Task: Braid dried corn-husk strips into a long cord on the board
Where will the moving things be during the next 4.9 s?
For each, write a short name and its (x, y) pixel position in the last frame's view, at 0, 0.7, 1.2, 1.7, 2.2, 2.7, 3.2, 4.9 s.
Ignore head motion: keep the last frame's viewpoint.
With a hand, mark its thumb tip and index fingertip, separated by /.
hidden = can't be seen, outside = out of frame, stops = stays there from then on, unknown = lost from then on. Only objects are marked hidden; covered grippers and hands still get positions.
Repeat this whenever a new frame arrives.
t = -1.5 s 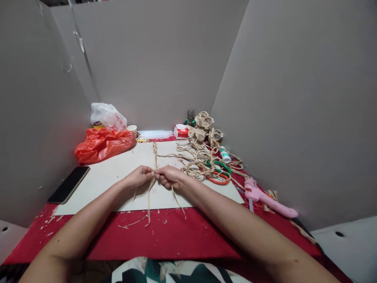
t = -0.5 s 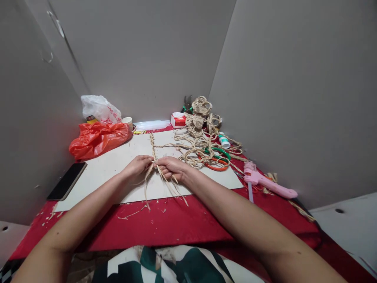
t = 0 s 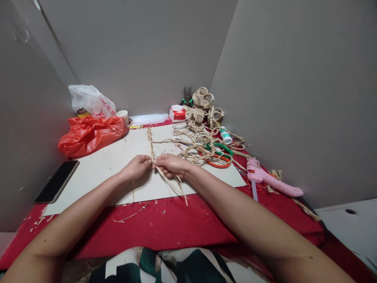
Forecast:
left hand: (154, 163)/(154, 168) (154, 162)/(151, 168) (155, 162)/(152, 166) (156, 162)/(153, 169) (150, 164)/(150, 171) (157, 190)/(157, 193) (153, 160)/(153, 167) unknown
right hand: (153, 164)/(155, 167) (157, 166)/(158, 174) (152, 193)/(161, 198) (151, 161)/(156, 172) (152, 162)/(154, 167) (152, 165)/(153, 167) (153, 164)/(154, 167) (123, 154)/(122, 157)

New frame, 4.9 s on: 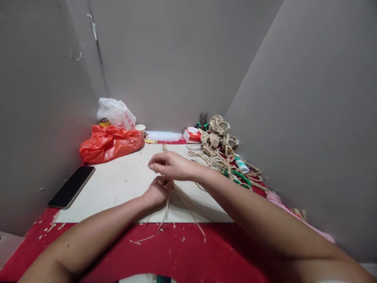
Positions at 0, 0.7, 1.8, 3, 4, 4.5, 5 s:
braided corn-husk cord: hidden (173, 180) (169, 174) (172, 179) (172, 177) (168, 174) (168, 171)
red plastic bag: (110, 144) (107, 145) (102, 147) (106, 143) (103, 142) stops
wide corn husk: hidden hidden hidden hidden (118, 113) (102, 174) (124, 186)
right hand: (152, 169)/(149, 171) (126, 136)/(121, 133) (122, 154)/(121, 154) (125, 141)/(126, 143) (133, 119)/(130, 122) (127, 164)/(128, 167) (130, 160)/(126, 159)

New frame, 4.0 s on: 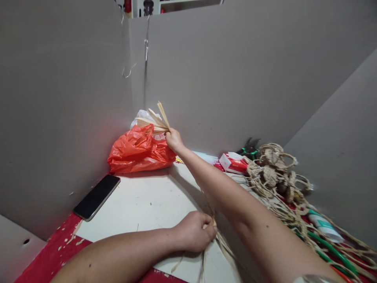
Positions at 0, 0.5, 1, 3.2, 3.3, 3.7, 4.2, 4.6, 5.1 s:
braided corn-husk cord: (212, 215) (207, 209) (208, 206) hidden hidden (198, 179) (199, 186) (209, 221) (204, 186)
wide corn husk: (153, 124) (128, 187) (148, 207) (141, 203) (139, 195) (146, 193) (133, 191) (154, 167) (234, 275)
right hand: (168, 133)/(163, 135) (157, 183)/(156, 186) (159, 177)/(153, 175) (152, 194)/(151, 195) (151, 187)/(150, 188) (157, 180)/(152, 180) (144, 194)/(144, 195) (153, 167)/(149, 161) (237, 264)/(232, 260)

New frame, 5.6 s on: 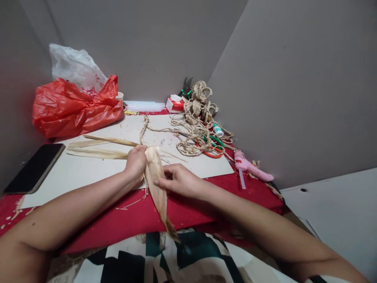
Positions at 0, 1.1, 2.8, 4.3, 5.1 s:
braided corn-husk cord: (143, 132) (149, 130) hidden (152, 132) (151, 133)
wide corn husk: (157, 182) (152, 191) (71, 176) stops
thin torn corn-husk strip: hidden hidden (103, 119) (181, 174) (172, 182)
left hand: (148, 148)/(147, 151) (153, 143)/(151, 151) (154, 147)/(157, 153) (161, 149)/(162, 152) (162, 149)/(160, 154)
right hand: (157, 180)/(163, 183) (156, 165)/(157, 169) (105, 121)/(114, 135) (167, 144)/(171, 148) (161, 149)/(166, 154)

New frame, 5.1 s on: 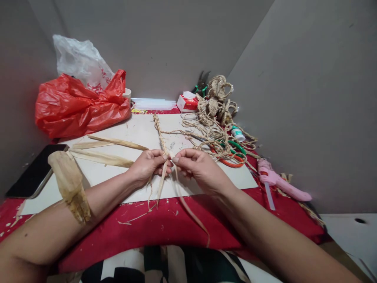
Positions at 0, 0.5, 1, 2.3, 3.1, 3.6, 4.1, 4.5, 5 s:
thin torn corn-husk strip: (184, 200) (172, 197) (193, 190) (188, 196) (213, 176) (175, 171) (176, 171) (190, 179) (195, 184)
left hand: (172, 156)/(170, 162) (172, 156)/(169, 162) (171, 156)/(171, 160) (167, 154)/(164, 164) (168, 156)/(165, 164) (166, 158)/(160, 163) (170, 155)/(164, 164) stops
right hand: (172, 158)/(177, 164) (169, 158)/(177, 166) (184, 148)/(189, 149) (176, 164)/(180, 164) (188, 154)/(191, 155) (173, 159)/(172, 162) (173, 160)/(173, 163) (179, 152)/(176, 155) (173, 157)/(172, 164)

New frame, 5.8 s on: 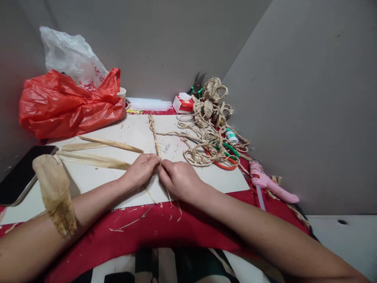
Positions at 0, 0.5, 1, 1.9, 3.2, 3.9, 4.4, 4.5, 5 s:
braided corn-husk cord: (156, 138) (156, 139) (156, 137) (154, 138) (157, 139) (157, 138) (158, 138) (156, 139) (147, 131)
left hand: (161, 162)/(155, 169) (166, 159)/(163, 167) (163, 164)/(161, 170) (156, 186)/(159, 181) (162, 162)/(158, 171) (164, 162)/(157, 172) (167, 160)/(164, 169) (166, 161)/(164, 169) (160, 166)/(163, 170)
right hand: (160, 168)/(162, 173) (169, 156)/(167, 159) (158, 159)/(169, 167) (157, 163)/(159, 169) (166, 165)/(166, 172) (162, 170)/(163, 176) (154, 222)/(161, 225) (158, 239)/(162, 240) (109, 143)/(109, 144)

